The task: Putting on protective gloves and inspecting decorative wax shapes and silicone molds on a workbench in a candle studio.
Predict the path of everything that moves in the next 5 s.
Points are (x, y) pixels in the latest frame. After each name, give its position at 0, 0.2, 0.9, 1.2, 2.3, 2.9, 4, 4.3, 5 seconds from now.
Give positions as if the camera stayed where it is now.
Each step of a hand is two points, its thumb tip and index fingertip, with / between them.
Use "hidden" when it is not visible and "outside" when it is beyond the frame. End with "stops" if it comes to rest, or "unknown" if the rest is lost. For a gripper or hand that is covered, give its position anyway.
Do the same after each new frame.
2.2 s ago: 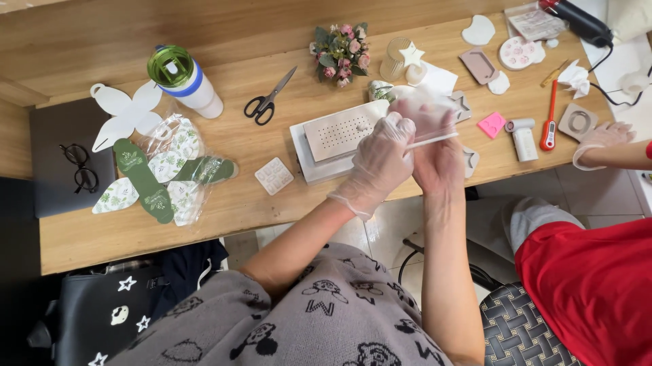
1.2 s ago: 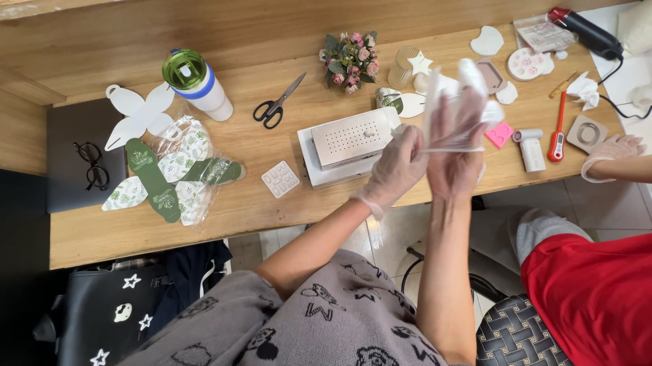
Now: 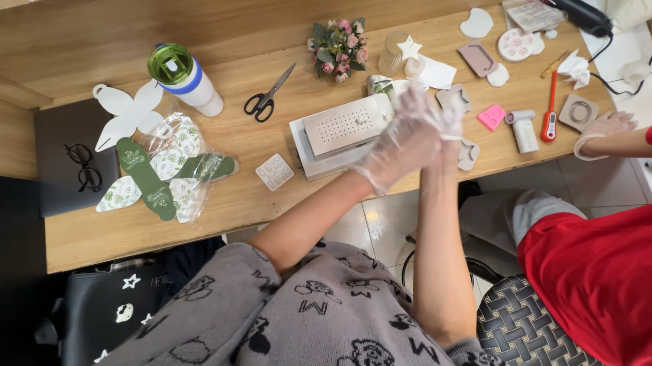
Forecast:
left hand: (427, 126)/(426, 123) (432, 124)/(430, 116) (474, 129)/(470, 106) (455, 128)/(458, 121) (453, 174)/(449, 181) (461, 200)/(499, 212) (422, 157)/(457, 169) (406, 106)/(406, 109) (415, 69)/(406, 42)
right hand: (457, 103)/(446, 95) (506, 97)/(476, 67) (473, 139)/(455, 98) (497, 122)/(505, 85) (547, 113)/(505, 67) (533, 114)/(494, 67) (433, 158)/(445, 191) (462, 144)/(456, 146) (465, 144)/(459, 144)

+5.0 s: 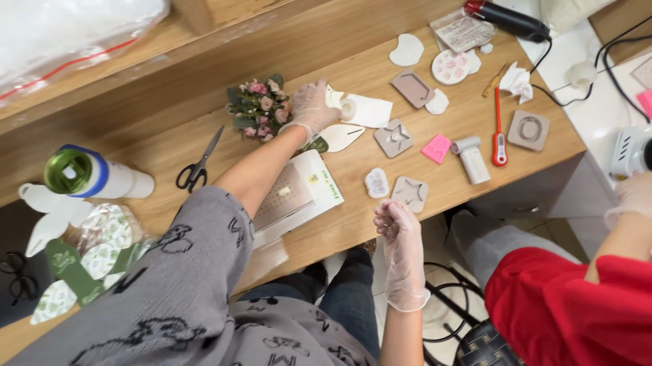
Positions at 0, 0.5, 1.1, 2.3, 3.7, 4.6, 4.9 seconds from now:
cream wax star: (333, 99) (362, 111) (349, 146) (237, 206) (249, 197) stops
small round translucent mold: (347, 109) (347, 109) (347, 109) (347, 109) (347, 109) (333, 109) (338, 85)
left hand: (341, 115)/(326, 89) (366, 128)/(356, 92) (339, 154)/(343, 138) (236, 205)/(229, 196) (203, 197)/(211, 203) (182, 256)/(200, 271) (191, 259)/(206, 275)
right hand: (392, 204)/(385, 205) (402, 158)/(393, 151) (356, 148)/(352, 155) (317, 195)/(312, 186) (389, 204)/(387, 223) (330, 118)/(334, 96) (337, 87)/(339, 77)

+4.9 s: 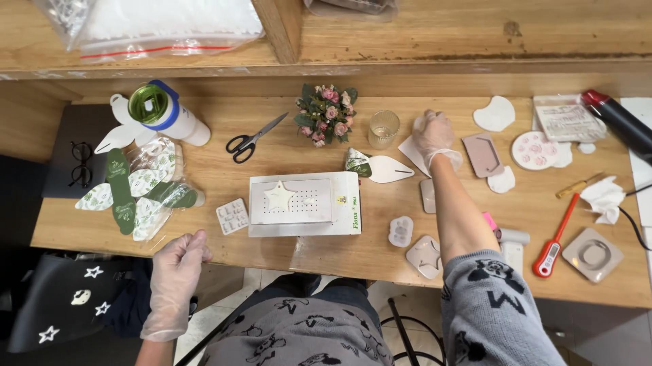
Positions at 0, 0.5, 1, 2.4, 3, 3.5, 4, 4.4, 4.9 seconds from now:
small round translucent mold: (420, 124) (431, 132) stops
ribbed glass cup: (383, 129) (383, 130) (387, 142) (394, 138) stops
white square multi-cavity silicone mold: (232, 217) (232, 217) (232, 217) (204, 208) (231, 221) (293, 203) (316, 201) (343, 213) (386, 225)
left hand: (201, 235)/(207, 255) (219, 225)/(220, 248) (217, 227)/(217, 249) (202, 231)/(189, 187) (184, 255)/(194, 178) (262, 182)/(304, 178) (294, 175)/(322, 177) (312, 180)/(345, 189) (350, 207)/(378, 224)
right hand: (419, 124)/(426, 115) (374, 142)/(393, 110) (377, 156)/(396, 123) (257, 223)/(271, 208) (251, 231)/(260, 212) (273, 226)/(269, 224) (296, 226)/(302, 218) (307, 223)/(316, 222) (334, 248)/(342, 235)

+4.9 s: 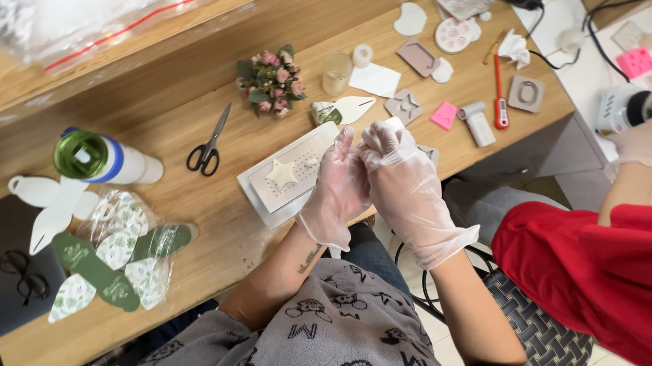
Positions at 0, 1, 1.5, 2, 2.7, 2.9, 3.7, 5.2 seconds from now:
white square multi-cavity silicone mold: (385, 130) (409, 122) (384, 144) (390, 122) (412, 112) (406, 114) (392, 119) (386, 128)
left hand: (344, 138)/(377, 135) (384, 121)/(405, 127) (374, 124)/(376, 123) (369, 101)/(371, 100) (390, 92)/(398, 93) (384, 97)/(393, 99) (374, 99)/(380, 104) (350, 108)/(358, 131)
right hand: (368, 157)/(366, 145) (405, 144)/(410, 132) (443, 121)/(447, 118) (489, 113)/(495, 103) outside outside outside (432, 110)/(417, 105)

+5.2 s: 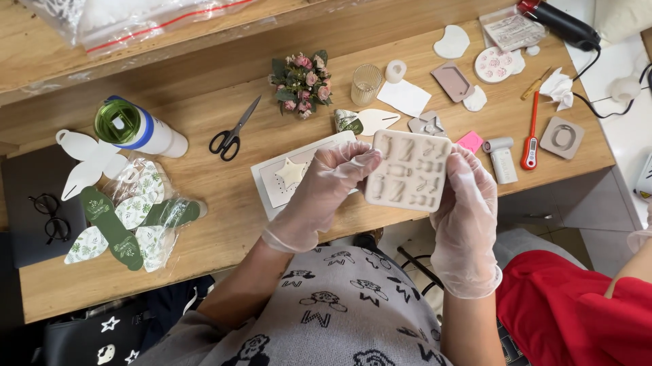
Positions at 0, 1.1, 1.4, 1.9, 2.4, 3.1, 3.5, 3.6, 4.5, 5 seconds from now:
white square multi-cavity silicone mold: (407, 171) (326, 186) (183, 207) (211, 204) (206, 207) stops
partly folded green and white paper box: (362, 121) (362, 121) (362, 121) (362, 121) (349, 120) (294, 145) (300, 162) (306, 163) (224, 179) (199, 188)
left hand: (374, 148)/(378, 170) (310, 159)/(315, 170) (159, 189)/(176, 207) (219, 205)/(203, 208) (216, 229)/(218, 226) (281, 155)/(275, 112) (262, 149)/(275, 128) (261, 152)/(272, 129) (208, 158)/(205, 158) (279, 179)/(277, 162)
right hand: (459, 160)/(445, 152) (370, 181)/(356, 191) (374, 190)/(372, 195) (364, 174)/(370, 182) (355, 128)/(355, 119) (313, 159)/(312, 147) (328, 173)/(320, 145) (315, 174)/(308, 134) (329, 193)/(328, 175) (327, 197)/(325, 182)

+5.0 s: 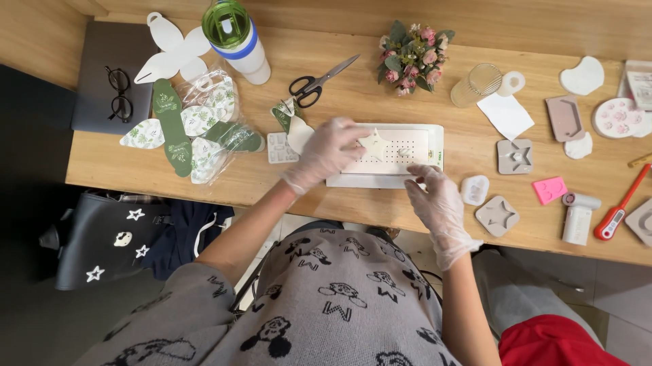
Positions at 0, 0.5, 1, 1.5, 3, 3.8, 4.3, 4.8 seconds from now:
cream wax star: (373, 145) hidden hidden hidden (437, 138) (438, 141) (449, 134) (446, 140)
left hand: (364, 150)/(370, 132) (383, 145)/(379, 144) (383, 145)/(377, 145) (384, 139)/(377, 144) (423, 144)/(429, 129) (419, 136)/(426, 147) (424, 139)/(426, 142) (421, 135)/(422, 143)
right hand: (406, 186)/(409, 171) (401, 185)/(402, 171) (385, 152)/(386, 143) (382, 153)/(382, 148) (427, 153)/(420, 158) (462, 146)/(447, 158) (461, 150)/(452, 154) (463, 147)/(456, 148)

